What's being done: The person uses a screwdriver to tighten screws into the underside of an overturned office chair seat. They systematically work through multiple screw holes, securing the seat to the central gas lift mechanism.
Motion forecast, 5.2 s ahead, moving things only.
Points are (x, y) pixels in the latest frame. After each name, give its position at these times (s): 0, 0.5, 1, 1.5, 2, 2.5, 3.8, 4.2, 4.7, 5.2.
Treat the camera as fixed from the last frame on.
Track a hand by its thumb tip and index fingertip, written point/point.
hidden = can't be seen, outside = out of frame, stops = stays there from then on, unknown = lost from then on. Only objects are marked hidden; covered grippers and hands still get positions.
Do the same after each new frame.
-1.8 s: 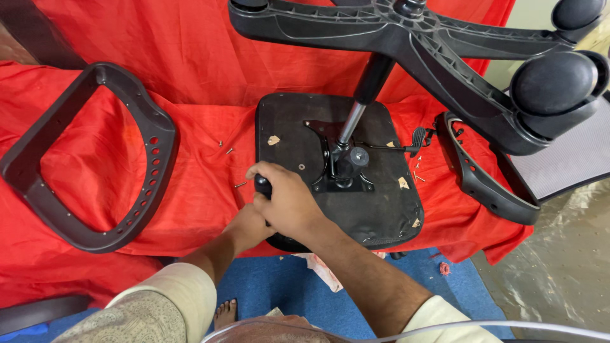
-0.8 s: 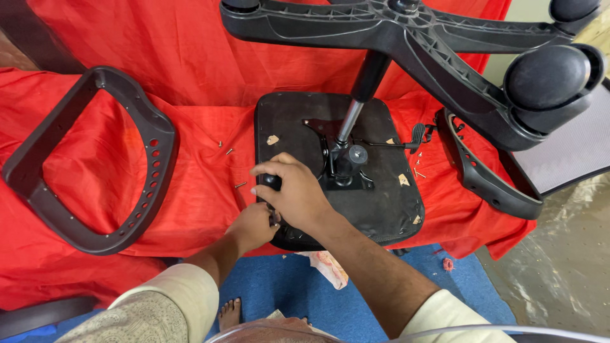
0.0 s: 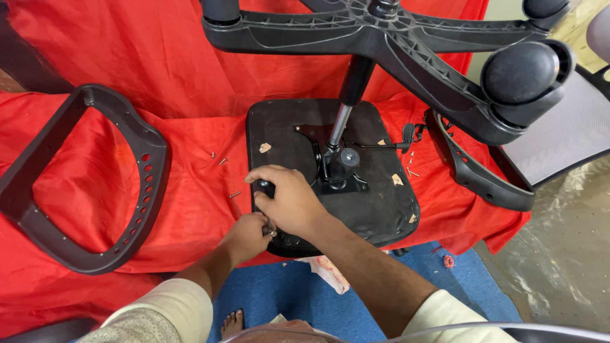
black-handled screwdriver: (265, 196) (262, 198) (261, 200) (254, 203) (255, 202) (251, 196) (252, 202) (256, 206) (283, 209) (293, 201)
left hand: (272, 235)/(272, 233) (273, 237)/(272, 231) (275, 231)/(278, 225) (272, 222)/(279, 215) (273, 225)/(277, 216) (277, 228)/(273, 217) (280, 224)/(283, 211) (265, 233)/(266, 233) (275, 235)/(270, 231) (273, 229)/(268, 223)
right hand: (257, 196)/(248, 181) (255, 206)/(245, 177) (250, 206)/(245, 182) (238, 213)/(239, 195) (245, 210)/(247, 197) (243, 202)/(236, 179) (237, 212)/(242, 194) (257, 215)/(243, 195) (278, 203)/(271, 192) (291, 192)/(292, 174)

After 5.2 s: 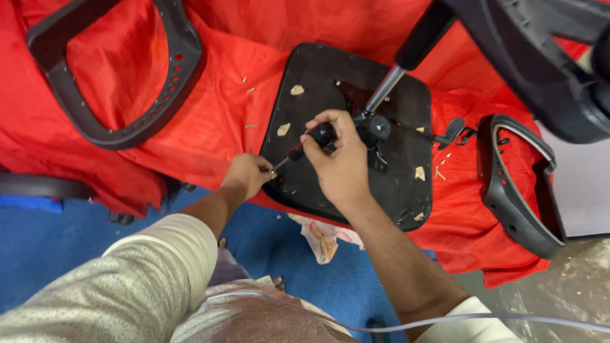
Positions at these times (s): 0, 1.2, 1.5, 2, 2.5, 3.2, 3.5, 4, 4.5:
black-handled screwdriver: (302, 148) (288, 140) (286, 137) (289, 143) (284, 141) (299, 144) (306, 147) (304, 147) (300, 144)
right hand: (304, 137)/(313, 120) (281, 143)/(284, 128) (275, 135)/(287, 121) (277, 139)/(294, 125) (267, 140)/(288, 124) (288, 142)/(303, 128) (308, 138)/(323, 129) (303, 132)/(323, 135) (289, 134)/(318, 134)

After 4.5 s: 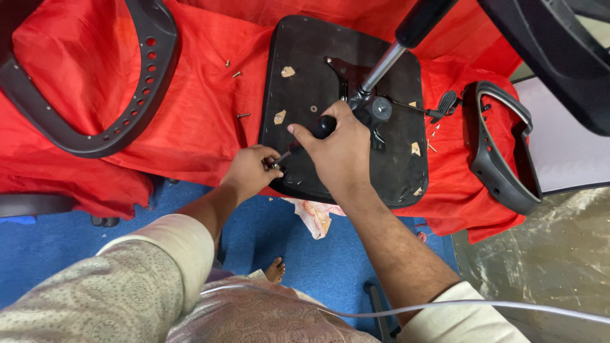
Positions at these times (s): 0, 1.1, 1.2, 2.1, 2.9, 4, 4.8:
black-handled screwdriver: (306, 139) (296, 132) (289, 135) (283, 137) (326, 143) (311, 141) (294, 127)
left hand: (278, 175)/(277, 163) (276, 164)/(278, 159) (274, 162)/(269, 160) (270, 162)/(277, 167) (274, 170)/(275, 164) (275, 167)/(274, 161) (274, 161)/(267, 144)
right hand: (292, 129)/(324, 125) (289, 147)/(293, 113) (283, 147)/(287, 119) (276, 143)/(278, 128) (345, 124)/(352, 126) (315, 125)/(327, 123) (284, 135)/(296, 113)

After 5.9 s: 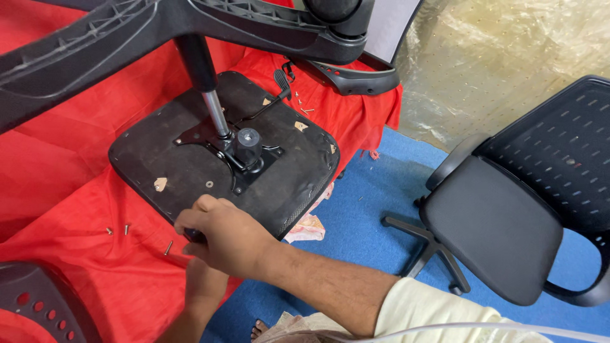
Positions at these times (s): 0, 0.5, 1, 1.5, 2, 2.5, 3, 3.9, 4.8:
black-handled screwdriver: (194, 236) (193, 235) (203, 233) (214, 237) (224, 236) (239, 221) (234, 217) (240, 206) (256, 189)
small silver screw: hidden hidden hidden hidden (241, 250) (239, 247) (236, 245) (222, 250) (149, 274)
left hand: (226, 255)/(222, 249) (232, 253)/(228, 257) (240, 253)/(235, 253) (241, 257)/(238, 249) (241, 255)/(234, 247) (240, 252)/(234, 246) (239, 246)/(231, 245) (225, 247)/(223, 252) (146, 287)/(152, 273)
right hand: (192, 250)/(182, 233) (189, 253)/(182, 232) (206, 246)/(190, 225) (220, 249)/(190, 233) (220, 246)/(193, 230) (226, 219)/(219, 197) (226, 214)/(220, 193) (239, 182)/(232, 166) (266, 171)/(276, 158)

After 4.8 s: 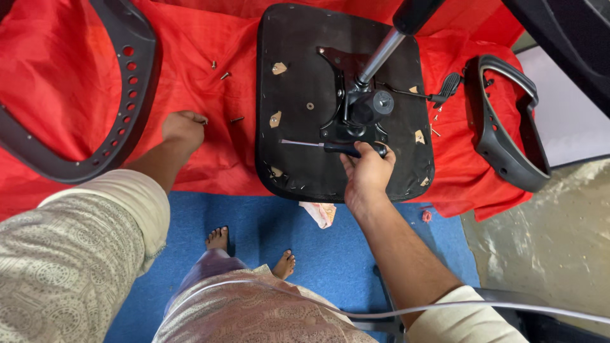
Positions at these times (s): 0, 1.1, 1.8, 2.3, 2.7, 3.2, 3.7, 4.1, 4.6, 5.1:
black-handled screwdriver: (335, 147) (301, 110) (287, 99) (283, 94) (287, 90) (279, 92) (276, 100) (272, 101) (278, 97) (277, 103)
left hand: (194, 128)/(205, 123) (257, 135)/(272, 123) (253, 136)/(274, 129) (258, 137)/(275, 131) (259, 136)/(275, 130) (256, 135)/(274, 130) (256, 134)/(273, 129) (246, 133)/(273, 130) (260, 136)/(268, 130) (254, 135)/(270, 128)
right hand: (359, 143)/(374, 141) (309, 97)/(323, 100) (282, 82)/(308, 88) (275, 91)/(290, 95) (274, 101)/(281, 88) (276, 85)/(288, 106) (275, 88)/(289, 109) (268, 90)/(286, 104) (271, 104)/(281, 89) (276, 91)/(295, 105)

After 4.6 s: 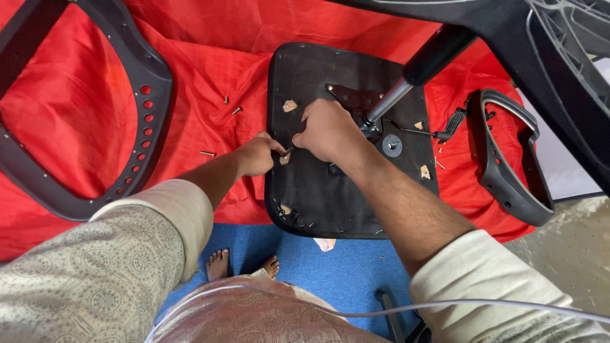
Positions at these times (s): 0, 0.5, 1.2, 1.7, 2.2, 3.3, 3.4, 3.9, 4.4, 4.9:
right hand: (296, 140)/(305, 125) (302, 129)/(319, 142) (314, 143)/(309, 128) (287, 130)/(295, 101) (293, 136)/(311, 133) (296, 140)/(300, 124) (308, 145)/(301, 129) (298, 129)/(309, 140) (292, 132)/(303, 125) (318, 147)/(300, 136)

